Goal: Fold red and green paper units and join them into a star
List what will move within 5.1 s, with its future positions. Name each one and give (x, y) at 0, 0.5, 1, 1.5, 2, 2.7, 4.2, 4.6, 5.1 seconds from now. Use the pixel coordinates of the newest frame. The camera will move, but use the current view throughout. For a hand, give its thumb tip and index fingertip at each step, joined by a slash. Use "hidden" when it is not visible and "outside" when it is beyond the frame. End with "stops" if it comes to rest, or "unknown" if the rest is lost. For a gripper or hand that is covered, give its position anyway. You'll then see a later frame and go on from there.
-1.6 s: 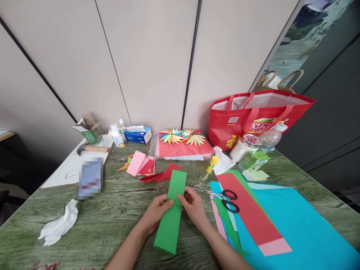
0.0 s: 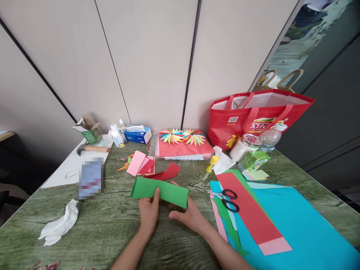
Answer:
green folded paper strip: (161, 192) (168, 196) (168, 199) (167, 198) (166, 196) (169, 201) stops
left hand: (162, 189)/(161, 201) (169, 194)/(170, 201) (170, 194)/(170, 215) (168, 193)/(170, 216) (168, 194)/(167, 200) (175, 204)/(171, 201) (180, 207)/(178, 208) (179, 206)/(175, 204) (180, 204)/(176, 204)
right hand: (171, 207)/(171, 187) (179, 195)/(179, 184) (175, 200)/(172, 190) (177, 203)/(171, 190) (174, 213)/(168, 192) (180, 192)/(174, 190) (179, 191)/(177, 191) (178, 196)/(176, 190) (177, 196)/(178, 192)

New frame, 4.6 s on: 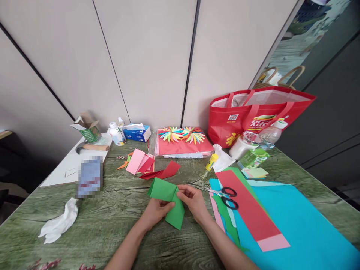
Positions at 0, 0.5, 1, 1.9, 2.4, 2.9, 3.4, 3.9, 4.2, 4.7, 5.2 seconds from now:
green folded paper strip: (170, 199) (171, 198) (171, 200) (170, 199) (172, 200) (171, 201) (175, 211) (175, 215) (175, 208) (172, 204) (172, 203)
left hand: (178, 204)/(175, 202) (179, 202)/(175, 202) (180, 205)/(177, 203) (178, 205)/(174, 203) (183, 208)/(178, 209) (182, 206)/(176, 208) (172, 217)/(173, 202) (174, 218)/(172, 215) (171, 206)/(170, 201) (171, 194)/(167, 194) (169, 192)/(165, 190)
right hand: (177, 194)/(176, 188) (177, 194)/(177, 190) (181, 192)/(180, 198) (179, 194)/(182, 203) (179, 192)/(179, 201) (177, 193)/(178, 201) (173, 199)/(175, 207) (171, 204)/(173, 211) (173, 199)/(173, 204) (173, 199)/(170, 204) (168, 207)/(169, 205)

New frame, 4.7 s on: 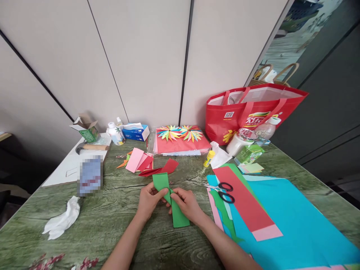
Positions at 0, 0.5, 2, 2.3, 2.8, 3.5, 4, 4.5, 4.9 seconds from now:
green folded paper strip: (170, 200) (170, 198) (171, 199) (172, 201) (172, 201) (171, 198) (190, 178) (193, 177) (183, 182)
red folded paper strip: (160, 170) (160, 170) (160, 170) (160, 170) (160, 170) (160, 170) (159, 170) (164, 181) (164, 183)
left hand: (169, 190)/(165, 190) (167, 188)/(163, 187) (168, 190)/(165, 197) (168, 189)/(167, 198) (170, 190)/(168, 195) (166, 186)/(165, 195) (168, 179)/(165, 163) (161, 183)/(165, 184) (161, 180)/(162, 187)
right hand: (171, 195)/(169, 199) (166, 202)/(168, 200) (168, 201)/(170, 202) (168, 203)/(171, 201) (167, 203)/(171, 201) (165, 205)/(170, 202) (187, 178)/(192, 174) (190, 177)/(191, 175) (180, 183)/(180, 179)

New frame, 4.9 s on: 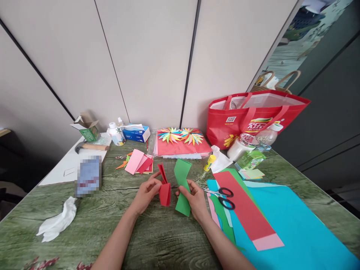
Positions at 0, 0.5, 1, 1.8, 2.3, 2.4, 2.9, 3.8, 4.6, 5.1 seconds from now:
green folded paper strip: (183, 186) (181, 189) (178, 193) (182, 187) (182, 187) (182, 186) (181, 190) (178, 189) (172, 198) (172, 198)
red folded paper strip: (164, 187) (159, 193) (161, 203) (159, 195) (151, 183) (144, 182) (149, 183) (160, 191) (146, 170) (146, 170)
left hand: (161, 184)/(162, 190) (162, 187)/(159, 176) (166, 197)/(170, 185) (166, 191)/(166, 193) (154, 176)/(153, 179) (146, 173)/(146, 177) (152, 179)/(149, 178) (163, 187)/(173, 185) (171, 189)/(173, 189) (167, 186)/(167, 191)
right hand: (180, 187)/(181, 183) (178, 189)/(178, 186) (175, 193)/(173, 189) (179, 187)/(181, 187) (179, 187)/(181, 187) (180, 187)/(180, 187) (180, 191)/(177, 192) (176, 190)/(177, 189) (168, 201)/(170, 203) (168, 200)/(171, 203)

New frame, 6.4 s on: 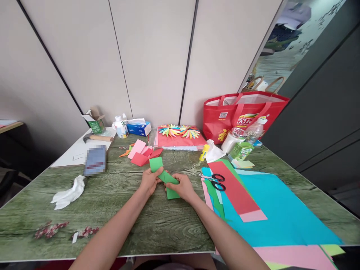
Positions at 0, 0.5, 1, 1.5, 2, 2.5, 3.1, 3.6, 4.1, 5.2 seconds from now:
green folded paper strip: (165, 177) (164, 174) (164, 166) (164, 186) (173, 185) (174, 184) (172, 188) (172, 189) (178, 189) (178, 188)
left hand: (165, 167)/(162, 168) (158, 164)/(160, 167) (169, 172)/(169, 168) (169, 174)/(172, 175) (174, 176)/(173, 175) (169, 170)/(168, 166) (169, 171)/(167, 174) (171, 174)/(169, 175) (172, 176)/(175, 171) (171, 175)/(175, 174)
right hand: (165, 184)/(168, 183) (165, 181)/(167, 179) (175, 176)/(168, 165) (173, 169)/(173, 168) (173, 170)/(172, 174) (173, 172)/(173, 178) (170, 176)/(170, 183) (172, 174)/(172, 181) (176, 172)/(174, 178) (175, 172)/(174, 173)

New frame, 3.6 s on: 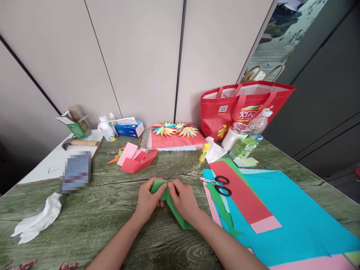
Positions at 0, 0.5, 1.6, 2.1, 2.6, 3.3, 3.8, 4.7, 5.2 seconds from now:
green folded paper strip: (171, 203) (178, 203) (178, 201) (181, 202) (181, 202) (180, 202) (176, 203) (176, 204) (177, 207)
left hand: (169, 185)/(167, 185) (170, 188)/(173, 181) (169, 188)/(173, 184) (167, 189)/(173, 181) (166, 189)/(173, 179) (166, 190)/(174, 183) (169, 189)/(172, 191) (170, 192)/(170, 194) (173, 197)/(170, 197)
right hand: (170, 184)/(170, 192) (174, 180)/(173, 188) (173, 181)/(172, 182) (174, 179)/(175, 185) (174, 178)/(174, 182) (173, 177)/(175, 186) (169, 184)/(170, 186) (168, 186)/(170, 189) (166, 188)/(170, 190)

